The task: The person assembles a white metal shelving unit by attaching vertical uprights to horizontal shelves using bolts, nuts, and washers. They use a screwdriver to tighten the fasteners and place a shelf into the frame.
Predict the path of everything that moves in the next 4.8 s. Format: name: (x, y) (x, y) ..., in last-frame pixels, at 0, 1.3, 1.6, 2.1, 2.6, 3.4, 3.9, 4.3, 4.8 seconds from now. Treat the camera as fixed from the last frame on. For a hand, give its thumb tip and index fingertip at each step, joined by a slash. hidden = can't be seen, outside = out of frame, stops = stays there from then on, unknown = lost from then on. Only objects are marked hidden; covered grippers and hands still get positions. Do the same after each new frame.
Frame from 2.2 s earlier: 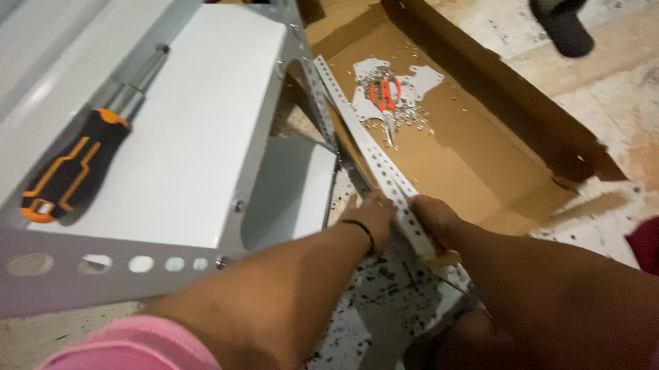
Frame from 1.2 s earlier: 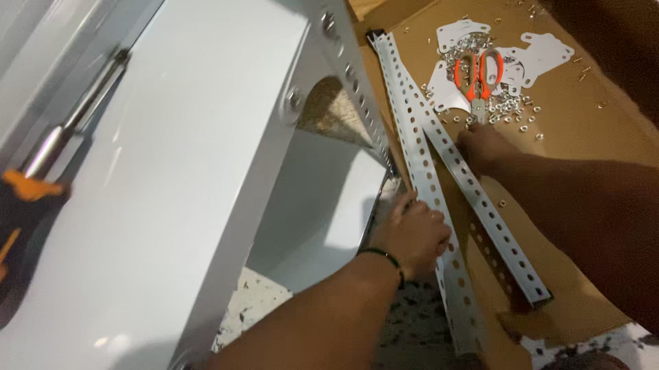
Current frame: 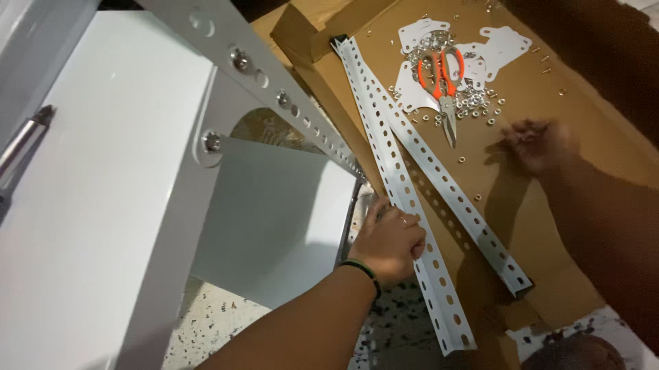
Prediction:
handful of small metal nuts and bolts: (527, 136) (483, 174) (493, 172) (513, 169) (520, 155) (531, 134) (521, 126) (513, 120) (504, 113)
left hand: (405, 253)/(412, 257) (405, 252)/(410, 260) (408, 247)/(410, 257) (407, 252)/(411, 261) (408, 252)/(414, 260) (411, 252)/(416, 262) (410, 257)/(417, 265) (414, 255)/(420, 264) (415, 267)/(423, 270)
right hand: (537, 114)/(535, 120) (475, 163)/(469, 168) (474, 187)/(473, 193) (505, 160)/(507, 166) (498, 132)/(517, 127) (527, 121)/(520, 127) (501, 140)/(519, 137) (503, 146)/(514, 151) (495, 121)/(502, 116)

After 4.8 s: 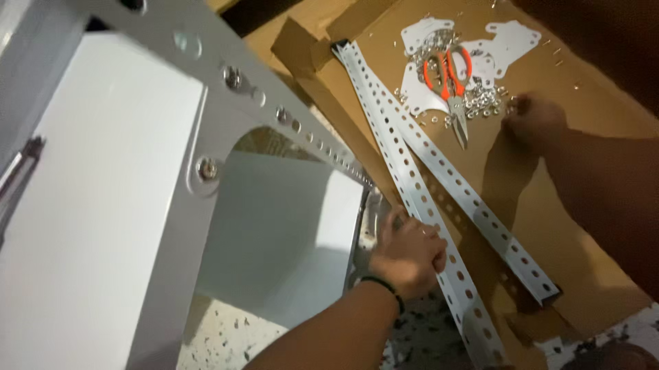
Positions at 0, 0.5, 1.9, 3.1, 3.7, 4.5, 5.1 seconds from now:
white perforated metal upright: (420, 203) (422, 199) (231, 357) hidden hidden outside hidden
handful of small metal nuts and bolts: (513, 105) hidden (354, 340) outside outside outside outside
left hand: (427, 270)/(435, 274) (427, 260)/(434, 266) outside unknown
right hand: (504, 114)/(510, 108) (498, 163)/(504, 159) (331, 305)/(321, 328) outside outside unknown

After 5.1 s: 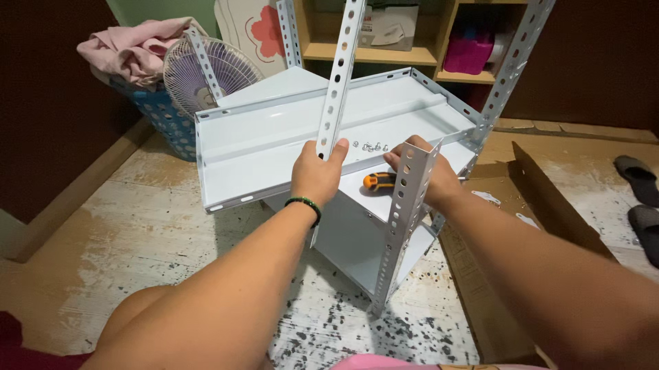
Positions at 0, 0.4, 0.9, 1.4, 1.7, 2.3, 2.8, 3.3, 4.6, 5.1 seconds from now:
white perforated metal upright: (334, 103) (355, 80) (398, 37) (419, 57) (421, 61) (421, 76) (418, 84) (420, 88) stops
black and orange screwdriver: (385, 182) (386, 196) (386, 181) stops
left hand: (346, 141)/(330, 150) (361, 100)/(371, 116) (406, 64)/(409, 39) (409, 77)/(419, 63) (405, 69)/(424, 69) (418, 101)/(424, 108) (423, 130)/(415, 136) (422, 130)/(417, 136) stops
right hand: (386, 162)/(394, 160) (395, 197)/(385, 176) (425, 182)/(416, 158) (409, 180)/(414, 145) (398, 183)/(405, 178) (399, 177)/(412, 178) (400, 175)/(411, 178) (431, 211)/(417, 182) (420, 197)/(413, 190) (418, 198)/(414, 189)

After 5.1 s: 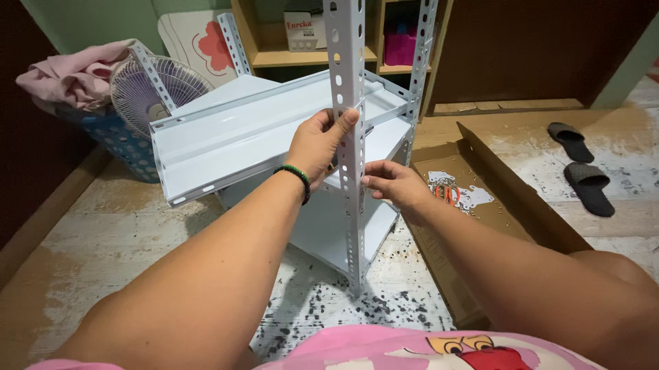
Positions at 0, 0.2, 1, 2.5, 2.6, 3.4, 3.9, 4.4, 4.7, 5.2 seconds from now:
left hand: (354, 112)/(355, 123) (354, 114)/(353, 125) (351, 117)/(348, 111) (354, 121)/(353, 120) stops

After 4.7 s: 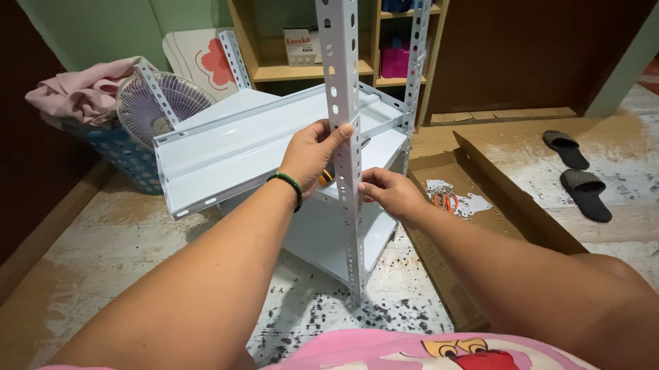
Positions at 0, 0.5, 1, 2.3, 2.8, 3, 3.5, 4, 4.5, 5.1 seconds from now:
white perforated metal upright: (341, 84) (339, 84) (339, 85) (342, 83) (347, 60) (348, 60) (354, 73) (348, 79) (350, 73) (344, 78)
right hand: (360, 186)/(356, 184) (360, 188)/(356, 185) (359, 187)/(355, 184) (362, 155)/(352, 155) (363, 135)/(355, 134) (365, 133)/(356, 133) (370, 129)/(364, 129) (323, 131)/(318, 136) (324, 124)/(318, 129) (362, 118)/(361, 121)

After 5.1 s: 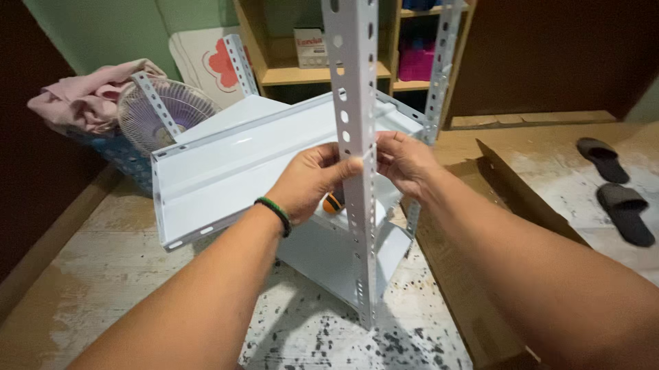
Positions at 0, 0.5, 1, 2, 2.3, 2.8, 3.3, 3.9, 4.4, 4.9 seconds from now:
white perforated metal upright: (353, 98) (351, 103) (347, 109) (344, 106) (343, 108) (344, 113) stops
small metal bolt: hidden (385, 161) (376, 199) (373, 208) (366, 207) (367, 209) hidden hidden hidden hidden
left hand: (359, 163)/(365, 159) (354, 159)/(360, 155) (352, 160)/(356, 153) (350, 160)/(351, 151) (348, 156)/(353, 149) (350, 161)/(353, 151) (294, 131)/(321, 138) (312, 177)/(304, 177) (325, 165)/(327, 160) (359, 202)/(363, 200)
right hand: (374, 136)/(372, 138) (393, 164)/(387, 162) (384, 196)/(376, 194) (379, 210)/(376, 204) (369, 207)/(371, 197) (368, 209)/(360, 199) (370, 211)/(362, 204) (368, 221)/(361, 214) (368, 220)/(362, 213) (371, 220)/(370, 211)

